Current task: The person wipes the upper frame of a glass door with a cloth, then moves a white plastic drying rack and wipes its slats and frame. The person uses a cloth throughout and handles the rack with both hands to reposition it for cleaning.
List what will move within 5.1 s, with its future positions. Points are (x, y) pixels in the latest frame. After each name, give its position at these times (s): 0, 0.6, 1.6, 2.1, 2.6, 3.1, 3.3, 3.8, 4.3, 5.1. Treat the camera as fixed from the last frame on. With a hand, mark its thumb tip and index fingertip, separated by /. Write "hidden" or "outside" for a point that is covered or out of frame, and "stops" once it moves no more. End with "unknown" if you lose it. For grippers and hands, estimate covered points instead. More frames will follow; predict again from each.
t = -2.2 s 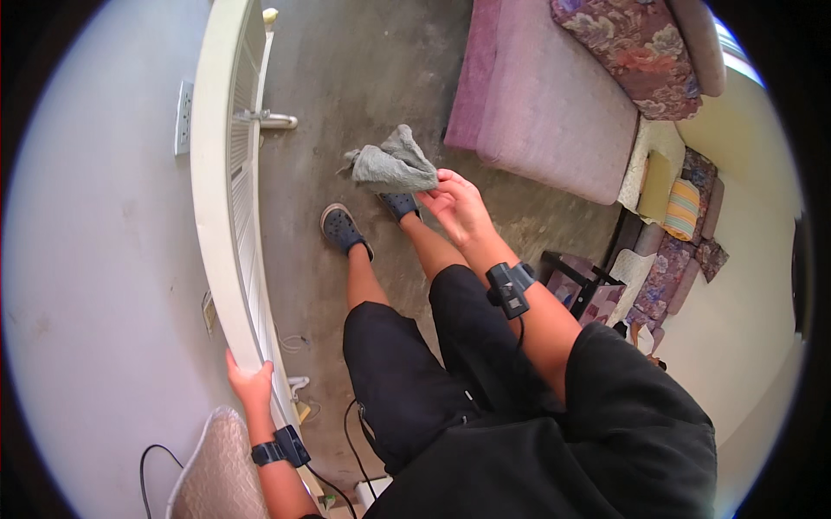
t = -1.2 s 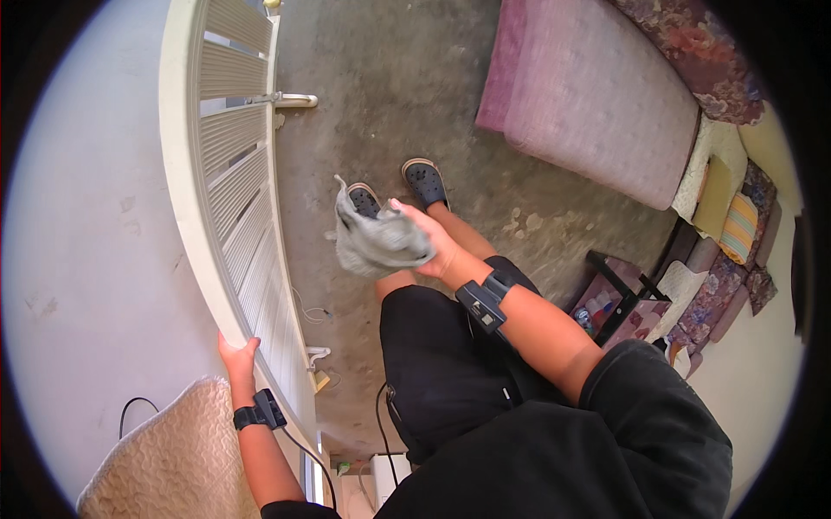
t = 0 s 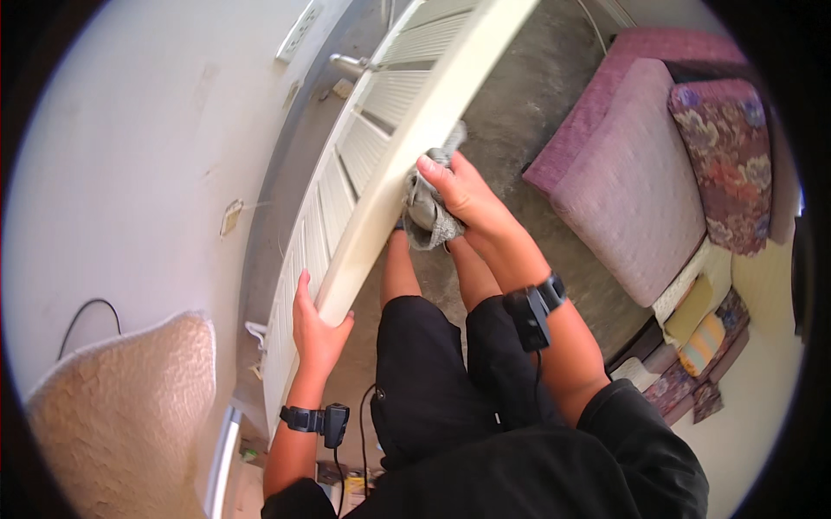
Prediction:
gray cloth: (428, 208) (485, 230) (502, 237) (523, 233) (530, 228) (532, 227) (526, 237) (525, 254) (532, 262) (515, 253)
white slatted rack: (361, 175) (381, 207) (391, 217) (379, 253) (369, 275) (381, 262) (386, 249) (406, 221) (425, 212) (404, 245)
left hand: (348, 313)/(305, 273) (406, 332)/(386, 286) (436, 325)/(417, 280) (447, 320)/(414, 278) (393, 347)/(364, 345) (381, 360)/(397, 348) (384, 355)/(401, 342) (346, 301)/(315, 307) (342, 216)/(316, 204) (361, 234)/(340, 225)
right hand: (416, 156)/(415, 149) (470, 186)/(483, 177) (494, 202)/(500, 192) (515, 202)/(513, 197) (526, 196)/(520, 196) (524, 198)/(520, 199) (522, 204)/(517, 208) (524, 218)/(521, 219) (532, 224)/(529, 227) (509, 206)/(515, 208)

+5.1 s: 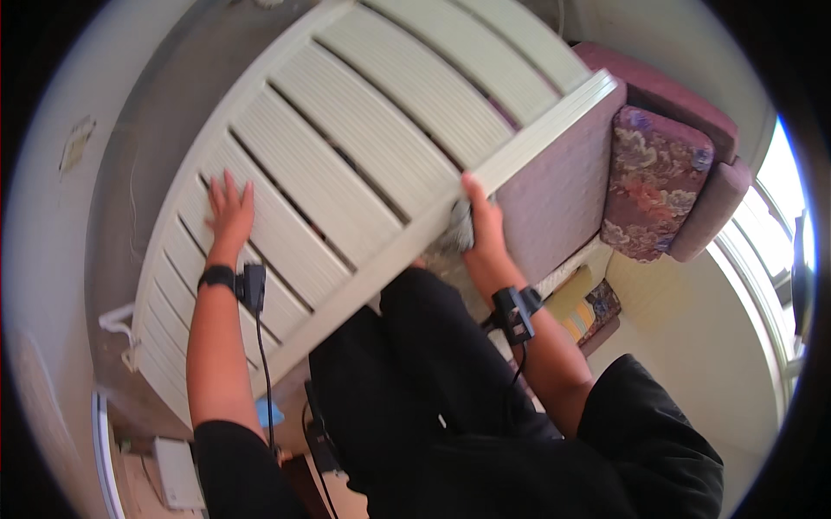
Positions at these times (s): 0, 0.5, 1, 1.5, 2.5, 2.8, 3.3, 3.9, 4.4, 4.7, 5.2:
gray cloth: (460, 227) (458, 217) (455, 217) (452, 208) (582, 95) (580, 98) (570, 114) (553, 129) (541, 120) (546, 142) (548, 160)
white slatted rack: (312, 201) (289, 225) (295, 218) (299, 209) (345, 150) (317, 160) (319, 167) (343, 158) (337, 166) (356, 175) (350, 175)
left hand: (249, 184)/(222, 170) (267, 214)/(244, 193) (292, 240)/(262, 216) (372, 300)/(349, 256) (350, 300)/(333, 258) (356, 300)/(344, 256) (361, 298)/(357, 261) (359, 302)/(356, 269) (356, 296)/(349, 268) (353, 306)/(347, 279) (351, 303)/(348, 278)
right hand: (469, 174)/(463, 177) (469, 168)/(461, 169) (467, 174)/(462, 170) (469, 163)/(464, 160) (600, 63)/(604, 65) (587, 64)/(586, 64) (579, 83)/(578, 84) (559, 96)/(560, 96) (546, 95)/(551, 94) (554, 119)/(557, 115) (558, 140)/(567, 132)

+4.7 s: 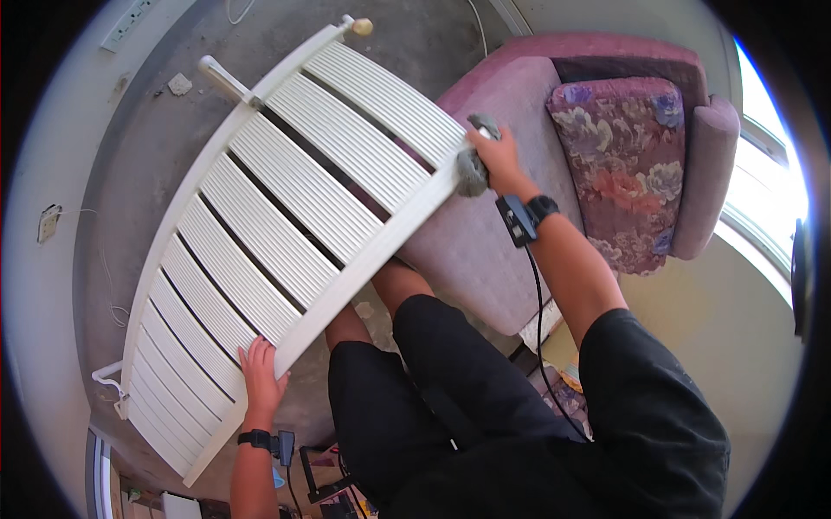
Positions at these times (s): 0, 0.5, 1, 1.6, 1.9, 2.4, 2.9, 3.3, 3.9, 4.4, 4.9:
gray cloth: (473, 166) (477, 186) (364, 261) (363, 287) (308, 357) (302, 347) (270, 385) (275, 383) (285, 372) (298, 361) (299, 365)
white slatted rack: (253, 249) (252, 251) (239, 258) (220, 303) (212, 314) (229, 288) (218, 299) (216, 309) (215, 313) (210, 318) (226, 313)
left hand: (287, 376)/(274, 349) (289, 373)/(279, 348) (292, 366)/(283, 343) (292, 363)/(272, 333) (257, 399)/(234, 379) (244, 408)/(209, 388) (237, 414)/(209, 391) (243, 414)/(214, 391) (253, 407)/(222, 384) (253, 402)/(236, 382) (244, 419)/(240, 405)
right hand: (469, 135)/(480, 131) (480, 159)/(493, 146) (361, 265)/(349, 235) (362, 278)/(370, 251) (305, 342)/(327, 317) (293, 328)/(296, 318) (258, 372)/(259, 359) (263, 369)/(265, 358) (272, 357)/(275, 348) (287, 344)/(291, 333) (283, 354)/(289, 342)

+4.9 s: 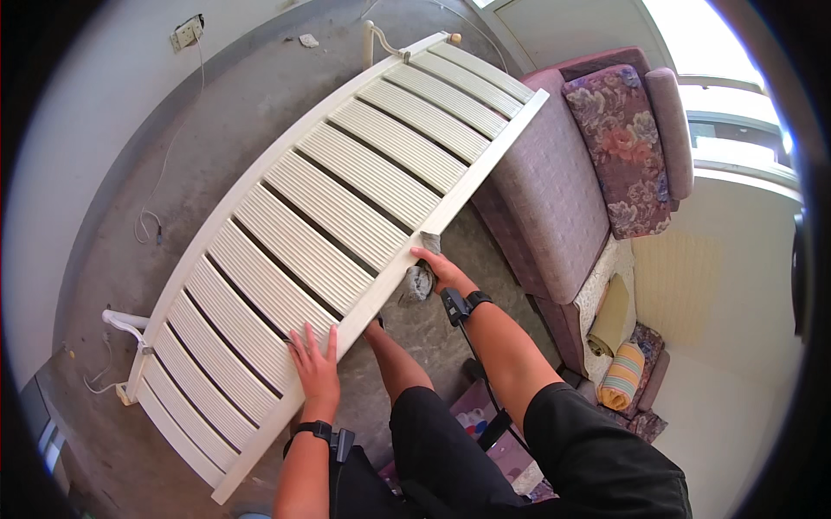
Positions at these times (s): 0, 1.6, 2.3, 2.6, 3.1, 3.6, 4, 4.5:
gray cloth: (419, 272) (417, 296) (350, 387) (354, 384) (309, 426) (216, 513) (197, 496) (149, 509)
white slatted rack: (331, 227) (306, 246) (276, 306) (283, 301) (242, 354) (230, 352) stops
left hand: (325, 360)/(333, 326) (336, 386)/(323, 348) (265, 455)/(230, 445) (253, 461)/(239, 456) (247, 490)/(236, 471) (208, 517)/(206, 506) (174, 493)/(174, 485) (137, 491)/(145, 494)
right hand: (412, 248)/(408, 252) (420, 266)/(417, 271) (345, 357)/(344, 355) (353, 353)/(354, 351) (309, 414)/(312, 410) (208, 501)/(213, 498) (205, 487)/(213, 487) outside/(154, 516)

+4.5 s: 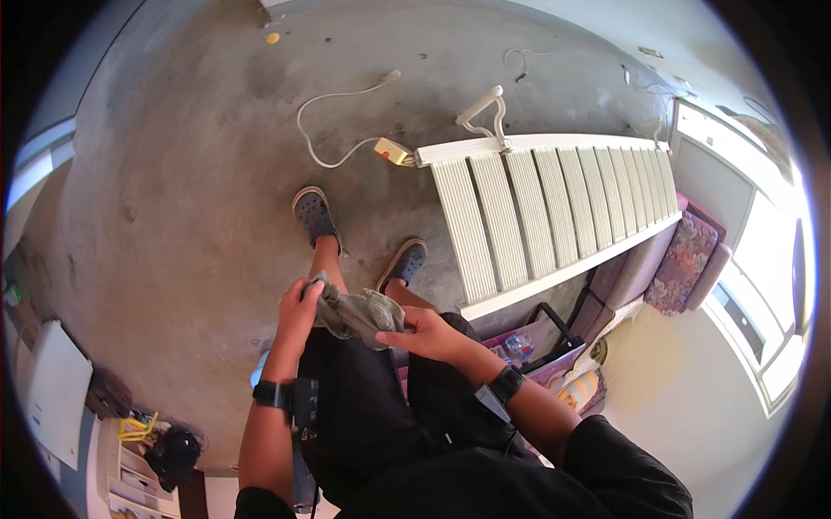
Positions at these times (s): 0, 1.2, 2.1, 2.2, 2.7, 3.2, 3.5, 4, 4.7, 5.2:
gray cloth: (358, 314) (340, 219) (364, 221) (364, 221) (361, 227) (360, 239) (366, 231) (473, 166) (443, 12) (476, 140)
yellow control box with cord: (393, 153) (387, 150) (382, 168) (383, 167) (391, 146) (396, 151) stops
left hand: (322, 279)/(323, 287) (342, 216)/(341, 210) (368, 224)/(368, 215) (366, 225)/(365, 216) (360, 227)/(358, 219) (364, 239)/(361, 231) (372, 232)/(359, 216) (495, 159)/(456, 144) (469, 12)/outside (483, 150)/(478, 144)
right hand: (383, 337)/(385, 326) (384, 172)/(391, 144) (394, 169)/(384, 148) (392, 168)/(382, 148) (386, 169)/(381, 157) (387, 226)/(381, 221) (429, 239)/(427, 232) (461, 305)/(456, 288) (495, 265)/(491, 260) (461, 155)/(454, 153)

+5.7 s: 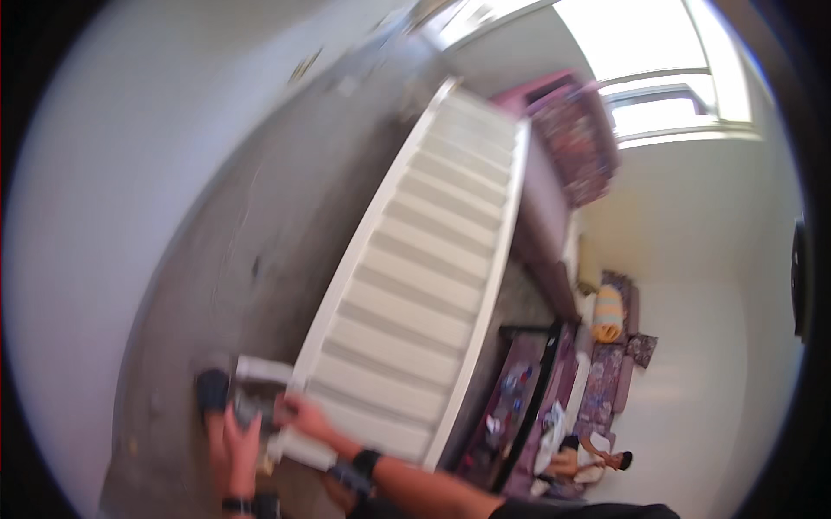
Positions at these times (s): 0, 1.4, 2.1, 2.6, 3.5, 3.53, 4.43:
gray cloth: (252, 413) (309, 395) (301, 399) (307, 396) (305, 395) (305, 396) (284, 427)
left hand: (257, 416)/(232, 401) (318, 400)/(304, 397) (301, 407)/(290, 398) (314, 410)/(298, 398) (309, 410)/(294, 395) (312, 411)/(297, 397) (301, 439)/(289, 424)
right hand: (274, 416)/(275, 403) (315, 381)/(302, 379) (311, 412)/(301, 385) (320, 413)/(302, 387) (314, 410)/(295, 382) (316, 411)/(297, 383) (309, 440)/(286, 413)

